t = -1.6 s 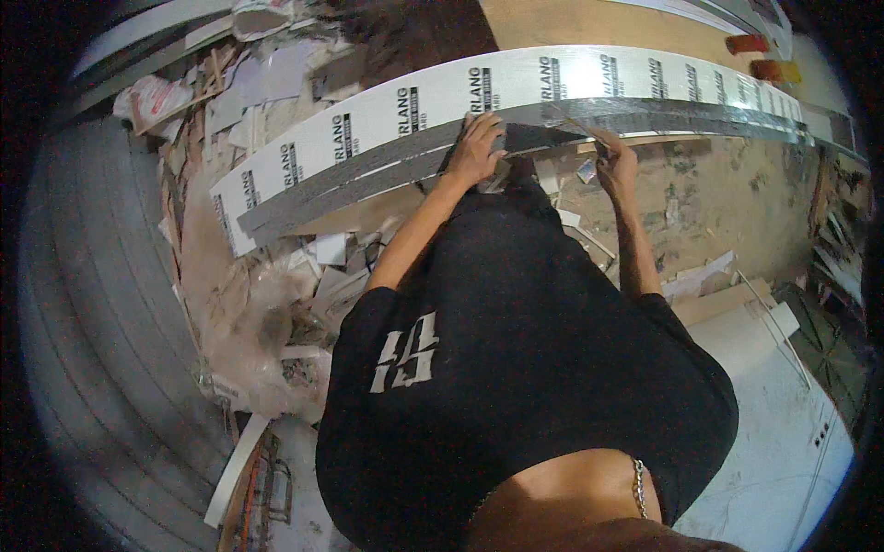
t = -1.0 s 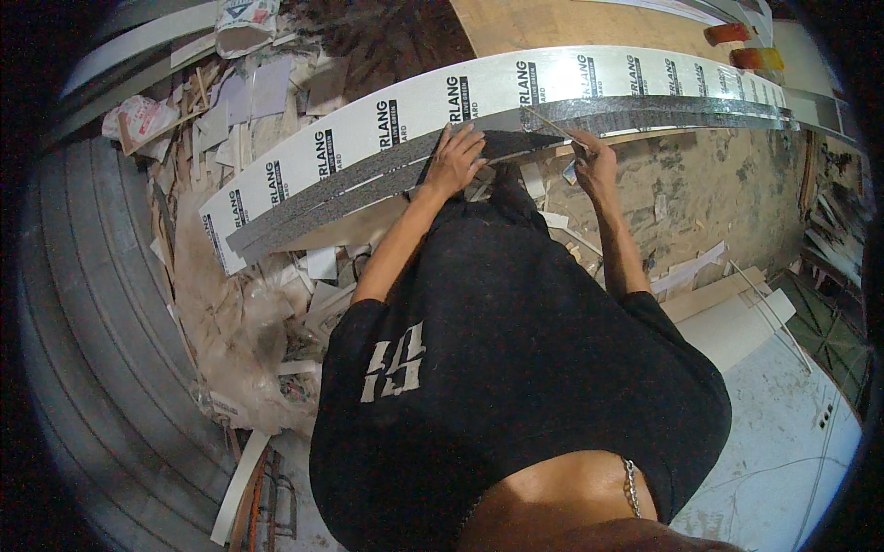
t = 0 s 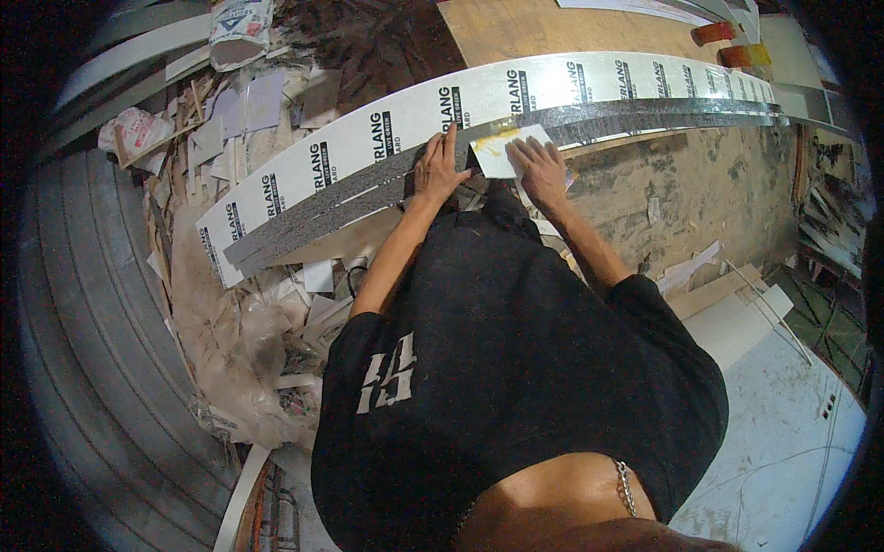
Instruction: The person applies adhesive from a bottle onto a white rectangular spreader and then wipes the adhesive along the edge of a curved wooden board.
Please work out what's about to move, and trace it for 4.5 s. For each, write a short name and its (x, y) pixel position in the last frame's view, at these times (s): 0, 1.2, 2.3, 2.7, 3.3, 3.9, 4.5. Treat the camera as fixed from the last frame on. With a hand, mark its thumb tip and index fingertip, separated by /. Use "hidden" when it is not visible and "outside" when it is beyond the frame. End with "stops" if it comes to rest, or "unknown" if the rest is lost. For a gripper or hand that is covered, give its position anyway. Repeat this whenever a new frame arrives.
white rectangular spreader: (506, 150) (528, 170) (498, 153) (482, 145) (519, 180) (475, 153) (477, 177)
left hand: (468, 172)/(452, 123) (480, 167)/(456, 123) (445, 182)/(425, 134) (445, 181)/(425, 135) (449, 171)/(427, 127) (428, 170)/(411, 135) (433, 184)/(415, 143)
right hand: (528, 165)/(510, 141) (560, 177)/(540, 165) (517, 164)/(506, 145) (506, 155)/(493, 140) (539, 204)/(525, 193) (492, 169)/(484, 148) (501, 192)/(486, 167)

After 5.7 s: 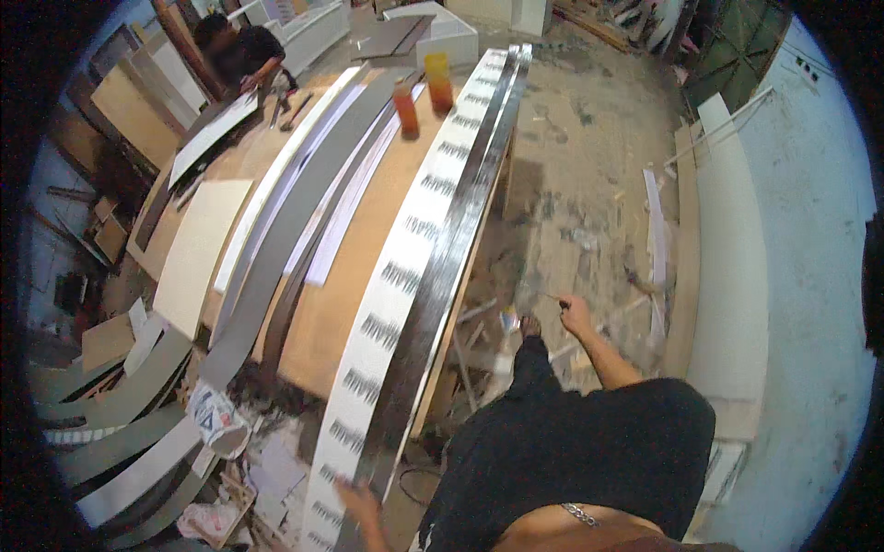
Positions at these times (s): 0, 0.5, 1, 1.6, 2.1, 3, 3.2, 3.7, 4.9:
white rectangular spreader: (551, 295) (646, 289) (651, 269) (610, 124) (556, 178) (526, 425) (496, 434) (380, 404) (318, 436)
open yellow adhesive bottle: (438, 83) (438, 83) (425, 90) (459, 75) (583, 225) (530, 537) (483, 542) (340, 501) (301, 509)
left hand: (361, 485)/(334, 482) (440, 223)/(430, 215) (453, 99)/(411, 102) (478, 79)/(454, 73) (582, 228)/(558, 236) (512, 524)/(490, 541) (469, 528)/(441, 542) (352, 500)/(309, 501) (317, 505)/(280, 498)
right hand: (558, 310)/(552, 298) (640, 295)/(642, 291) (651, 274)/(659, 275) (616, 133)/(616, 135) (569, 168)/(550, 168) (540, 412)/(499, 407) (510, 425)/(465, 417) (391, 397)/(356, 386) (324, 440)/(313, 412)

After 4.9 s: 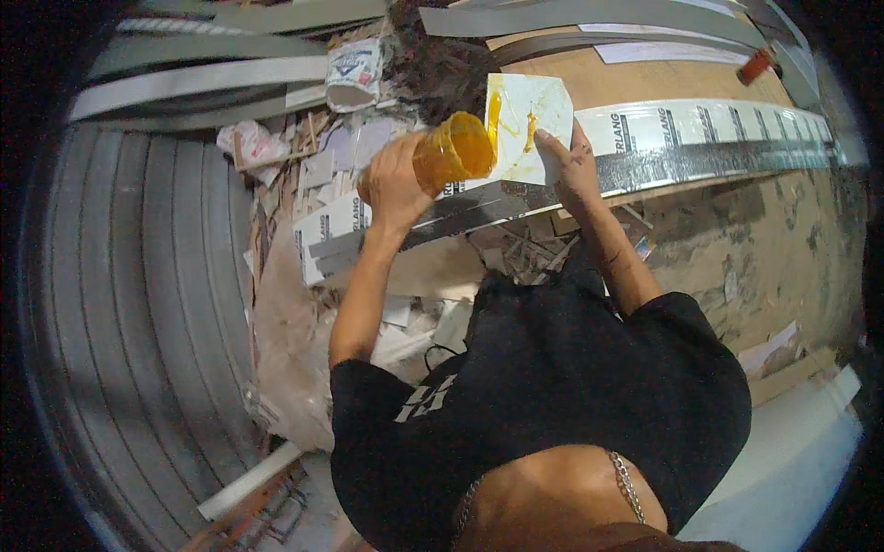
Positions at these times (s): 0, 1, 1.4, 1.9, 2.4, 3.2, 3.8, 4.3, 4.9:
white rectangular spreader: (529, 128) (570, 154) (574, 156) (573, 144) (597, 111) (646, 118) (681, 89) (701, 204) (554, 181)
open yellow adhesive bottle: (435, 160) (500, 121) (506, 118) (503, 107) (524, 134) (554, 100) (525, 65) (528, 62) (517, 91)
left hand: (442, 174)/(423, 136) (492, 140)/(484, 91) (488, 130)/(502, 92) (490, 128)/(493, 83) (522, 167)/(505, 124) (547, 127)/(535, 88) (528, 86)/(510, 57) (538, 61)/(511, 55) (454, 234)/(444, 193)
right hand: (538, 135)/(543, 112) (584, 159)/(586, 137) (585, 161)/(588, 139) (584, 149)/(588, 129) (610, 117)/(612, 104) (658, 129)/(651, 116) (703, 119)/(693, 97) (705, 224)/(711, 207) (556, 199)/(565, 188)

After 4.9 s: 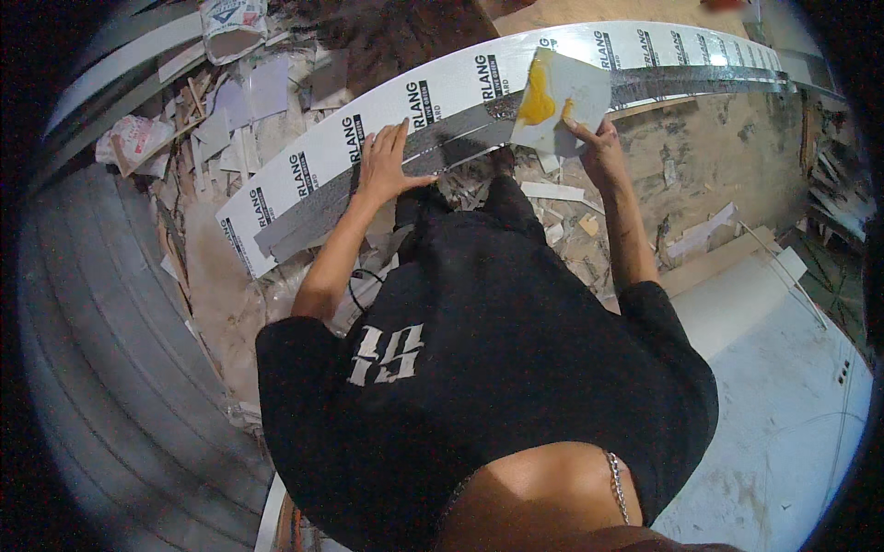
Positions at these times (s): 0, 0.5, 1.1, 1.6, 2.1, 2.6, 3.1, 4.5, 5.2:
white rectangular spreader: (561, 102) (482, 128) (472, 149) (430, 158) (487, 137) (506, 122) (508, 121) (513, 116) (518, 133)
left hand: (431, 166)/(410, 119) (419, 179)/(403, 141) (420, 179)/(405, 143) (403, 188)/(385, 134) (410, 189)/(385, 136) (410, 190)/(395, 144) (409, 189)/(397, 145) (408, 186)/(403, 155) (409, 186)/(406, 157)
right hand: (570, 123)/(571, 109) (506, 154)/(484, 125) (493, 167)/(470, 147) (448, 182)/(424, 162) (503, 157)/(484, 133) (526, 138)/(504, 116) (528, 141)/(508, 115) (534, 133)/(522, 110) (539, 148)/(521, 127)

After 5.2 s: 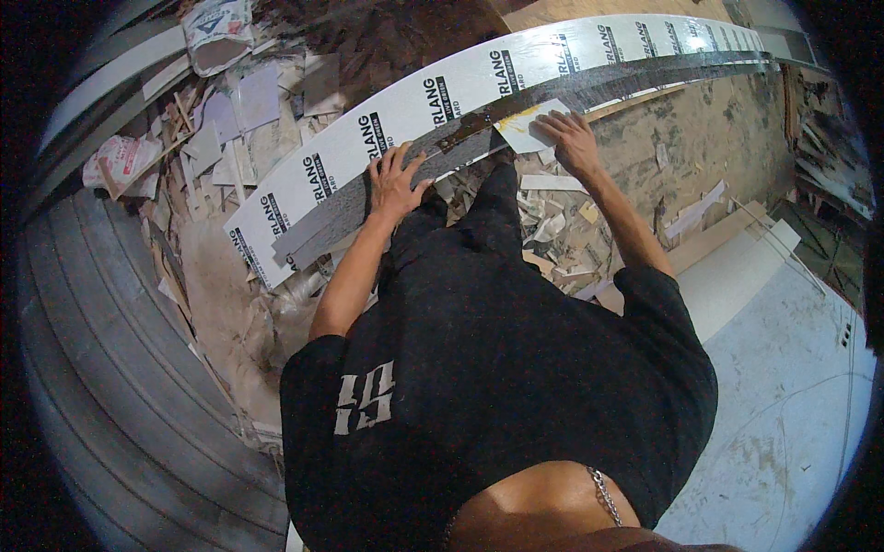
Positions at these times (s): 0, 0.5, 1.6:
white rectangular spreader: (532, 126) (541, 136) (488, 126)
right hand: (553, 140)/(535, 120) (566, 150)/(543, 132) (507, 143)/(487, 121)

